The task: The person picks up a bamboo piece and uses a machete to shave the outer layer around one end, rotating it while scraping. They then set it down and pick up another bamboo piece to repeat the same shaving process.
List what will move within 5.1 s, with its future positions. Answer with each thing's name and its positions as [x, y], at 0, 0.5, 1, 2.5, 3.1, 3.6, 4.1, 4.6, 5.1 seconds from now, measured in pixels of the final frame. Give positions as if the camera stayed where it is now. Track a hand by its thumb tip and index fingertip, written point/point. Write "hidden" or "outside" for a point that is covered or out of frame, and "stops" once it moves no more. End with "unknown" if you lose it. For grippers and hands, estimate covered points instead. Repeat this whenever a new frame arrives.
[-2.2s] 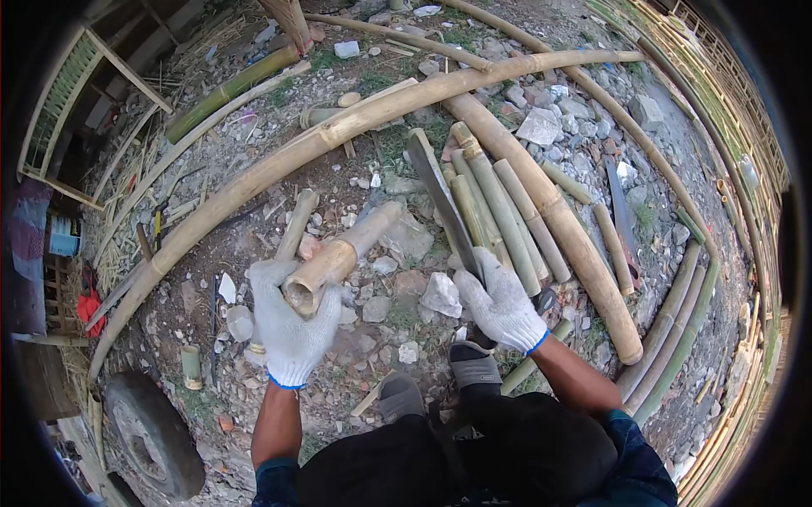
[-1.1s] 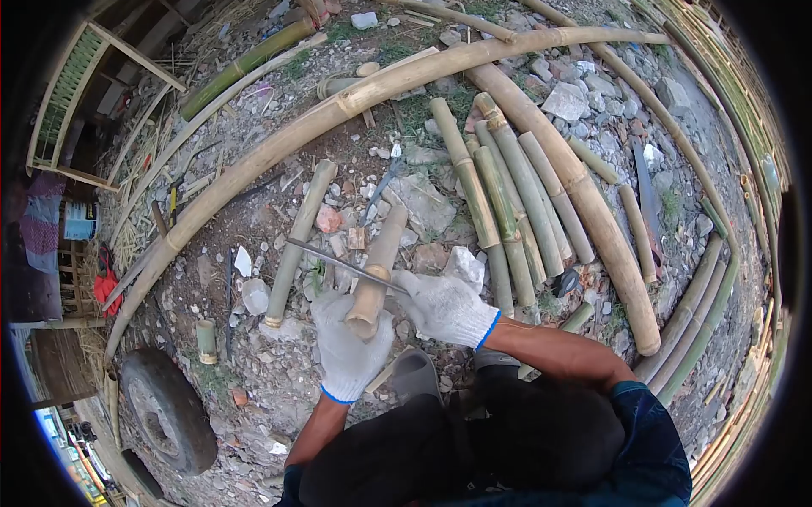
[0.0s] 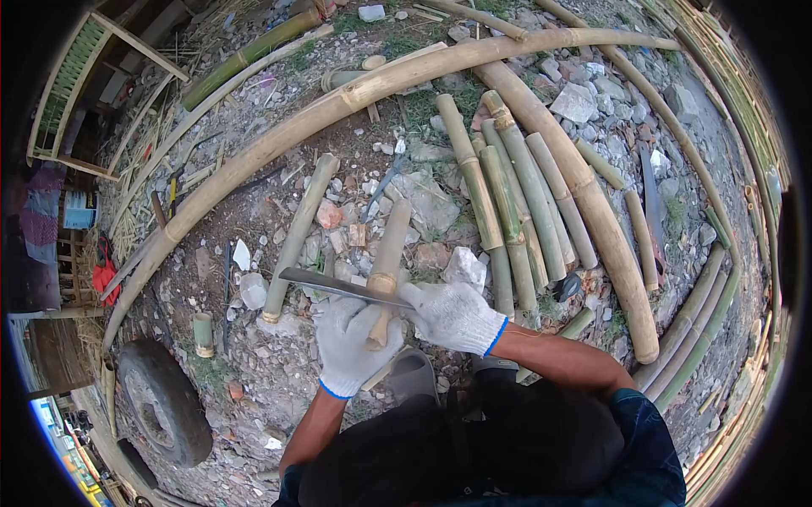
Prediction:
machete: [359, 293] [355, 296] [356, 291] [359, 282] [381, 242] [366, 256] [379, 237] [372, 258] [364, 281]
left hand: [394, 319]/[378, 318] [393, 325]/[382, 323] [388, 325]/[380, 321] [385, 322]/[365, 317] [377, 317]/[349, 300] [369, 314]/[333, 299] [378, 313]/[339, 297] [375, 318]/[348, 299] [386, 322]/[372, 304]
right hand: [411, 309]/[411, 300] [411, 313]/[407, 299] [414, 308]/[410, 294] [417, 296]/[420, 283] [416, 268]/[424, 260] [407, 287]/[414, 277] [419, 270]/[423, 260] [415, 287]/[420, 274] [421, 294]/[424, 283]

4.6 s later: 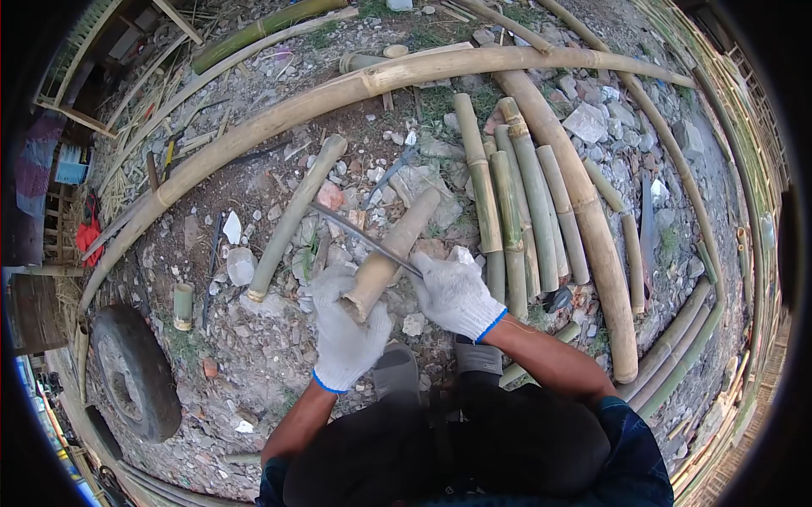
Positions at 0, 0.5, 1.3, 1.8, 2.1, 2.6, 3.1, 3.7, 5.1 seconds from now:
machete: [376, 246] [366, 268] [376, 269] [369, 269] [386, 262] [419, 232] [425, 231] [393, 268] [481, 197]
short tan bamboo piece: [391, 252] [402, 254] [409, 258] [400, 257] [402, 257] [416, 256] [424, 257] [427, 250] [301, 230]
left hand: [374, 308]/[351, 284] [385, 313]/[376, 293] [393, 324]/[392, 309] [376, 319]/[385, 306] [379, 322]/[393, 306] [396, 323]/[407, 320] [404, 332]/[418, 328] [404, 325]/[410, 322] [343, 289]/[321, 269]
right hand: [416, 281]/[422, 268] [423, 289]/[428, 278] [432, 296]/[434, 282] [425, 297]/[426, 280] [428, 292]/[432, 278] [445, 272]/[451, 257] [455, 269]/[461, 258] [439, 292]/[444, 277] [473, 241]/[495, 233]

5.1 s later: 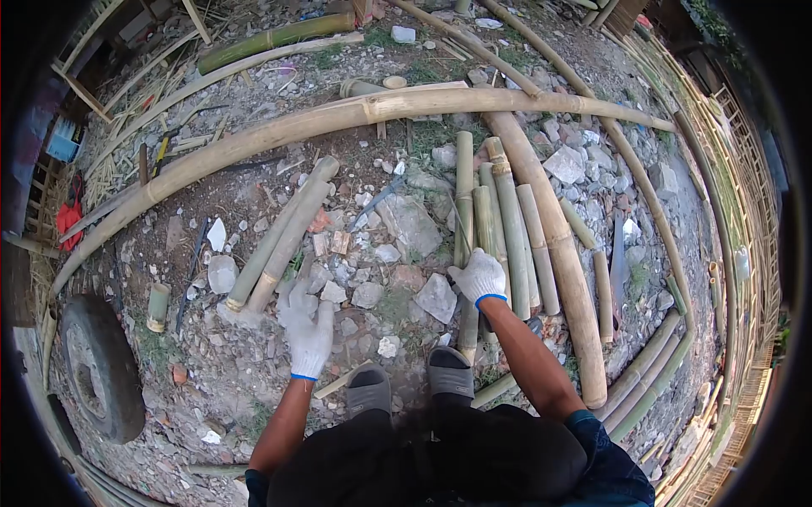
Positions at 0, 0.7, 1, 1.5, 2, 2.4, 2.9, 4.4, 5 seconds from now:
machete: [462, 228] [436, 265] [379, 273] [369, 276] [392, 253] [364, 273] [403, 240] [352, 279] [358, 266]
green and yellow bamboo piece: [464, 203] [413, 276] [393, 272] [395, 273] [399, 277] [394, 276] [394, 277] [380, 277] [386, 273]
left hand: [326, 305]/[307, 283] [421, 343]/[405, 294] [375, 335]/[355, 310] [357, 335]/[342, 312] [362, 339]/[344, 318] [355, 334]/[337, 313] [357, 339]/[335, 310] [344, 342]/[323, 310] [351, 347]/[326, 315]
right hand: [451, 269]/[473, 263] [414, 313]/[417, 317] [393, 315]/[406, 304] [402, 302]/[411, 292] [418, 282]/[427, 278] [406, 285]/[415, 277] [415, 276]/[423, 271] [385, 298]/[399, 289] [391, 279]/[404, 282]

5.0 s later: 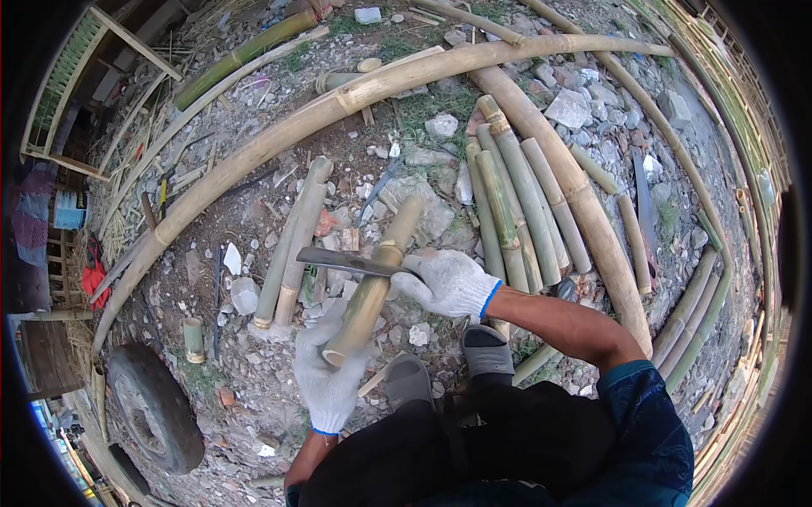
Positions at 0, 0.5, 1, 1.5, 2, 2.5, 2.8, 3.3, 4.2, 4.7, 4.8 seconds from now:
machete: [362, 266] [378, 240] [374, 248] [368, 271] [366, 266] [371, 251] [373, 244] [364, 280] [369, 271] [370, 257] [368, 262]
left hand: [365, 352]/[335, 324] [382, 357]/[352, 330] [378, 362]/[346, 339] [370, 359]/[339, 336] [375, 363]/[340, 343] [359, 358]/[339, 347] [358, 357]/[340, 347] [358, 355]/[359, 332] [357, 345]/[370, 332] stops
right hand: [396, 273]/[415, 271] [412, 255]/[427, 262] [408, 265]/[428, 271] [400, 280]/[411, 272] [403, 278]/[414, 272] [398, 269]/[416, 272] [405, 263]/[421, 268] [400, 289]/[415, 282] [409, 273]/[420, 274] [402, 272]/[409, 264] [403, 278]/[414, 271]

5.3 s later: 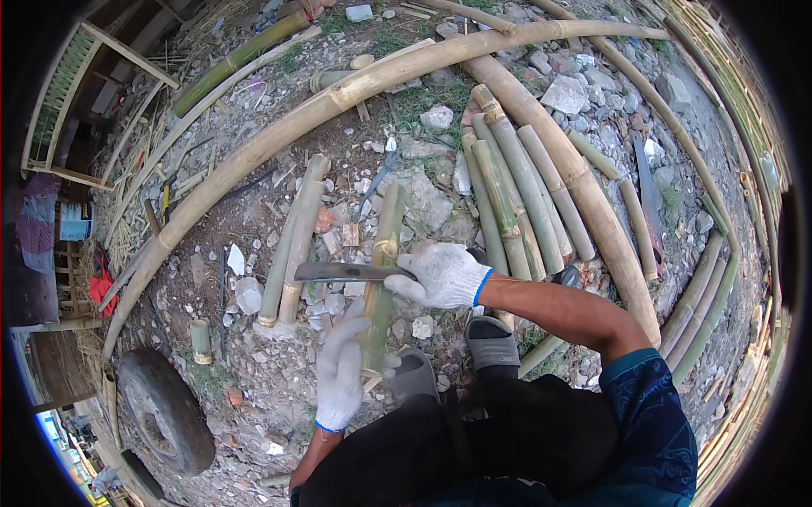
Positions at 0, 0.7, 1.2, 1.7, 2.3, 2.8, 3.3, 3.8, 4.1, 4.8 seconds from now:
machete: [359, 273] [369, 255] [368, 287] [379, 275] [377, 281] [383, 251] [383, 265] [376, 281] [377, 266] [368, 260]
green and yellow bamboo piece: [381, 276] [380, 280] [391, 284] [396, 286] [395, 289] [396, 288] [396, 287] [391, 287] [392, 284] [384, 283]
left hand: [358, 341]/[369, 319] [363, 346]/[375, 309] [397, 347]/[401, 327] [405, 344]/[405, 321] [406, 344]/[409, 325] [411, 347]/[409, 322] [410, 349]/[407, 325] [392, 339]/[408, 333] [392, 342]/[409, 335] [371, 341]/[395, 327]
right hand: [390, 284]/[414, 272] [398, 269]/[421, 264] [398, 298]/[426, 283] [408, 286]/[432, 277] [403, 286]/[425, 273] [412, 261]/[439, 259] [410, 273]/[434, 260] [407, 287]/[425, 272] [404, 273]/[431, 266] [397, 274]/[422, 267]

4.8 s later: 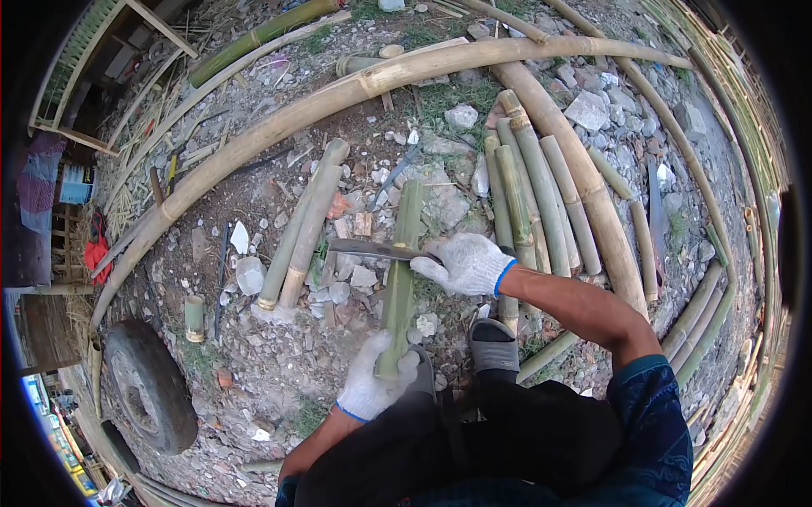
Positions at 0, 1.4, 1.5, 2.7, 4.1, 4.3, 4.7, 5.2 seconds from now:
machete: [384, 251] [389, 231] [382, 255] [370, 254] [549, 189] [515, 192] [504, 188] [378, 254]
green and yellow bamboo piece: [401, 276] [400, 278] [400, 277] [384, 272] [291, 207] [301, 213] [294, 223] [294, 223]
short green bamboo piece: [515, 195] [515, 195] [515, 195] [515, 195] [515, 195] [515, 195] [503, 226] [369, 283]
left hand: [383, 334]/[407, 322] [380, 332]/[414, 313] [378, 330]/[414, 311] [358, 325]/[404, 308] [288, 287]/[258, 261] [306, 287]/[277, 260] [412, 329]/[406, 297] [328, 300]/[298, 264]
right hand: [414, 269]/[437, 264] [412, 246]/[438, 250] [411, 267]/[437, 264] [396, 266]/[419, 266] [531, 210]/[544, 216] [515, 233]/[536, 228] [503, 244]/[526, 227] [422, 290]/[423, 252]

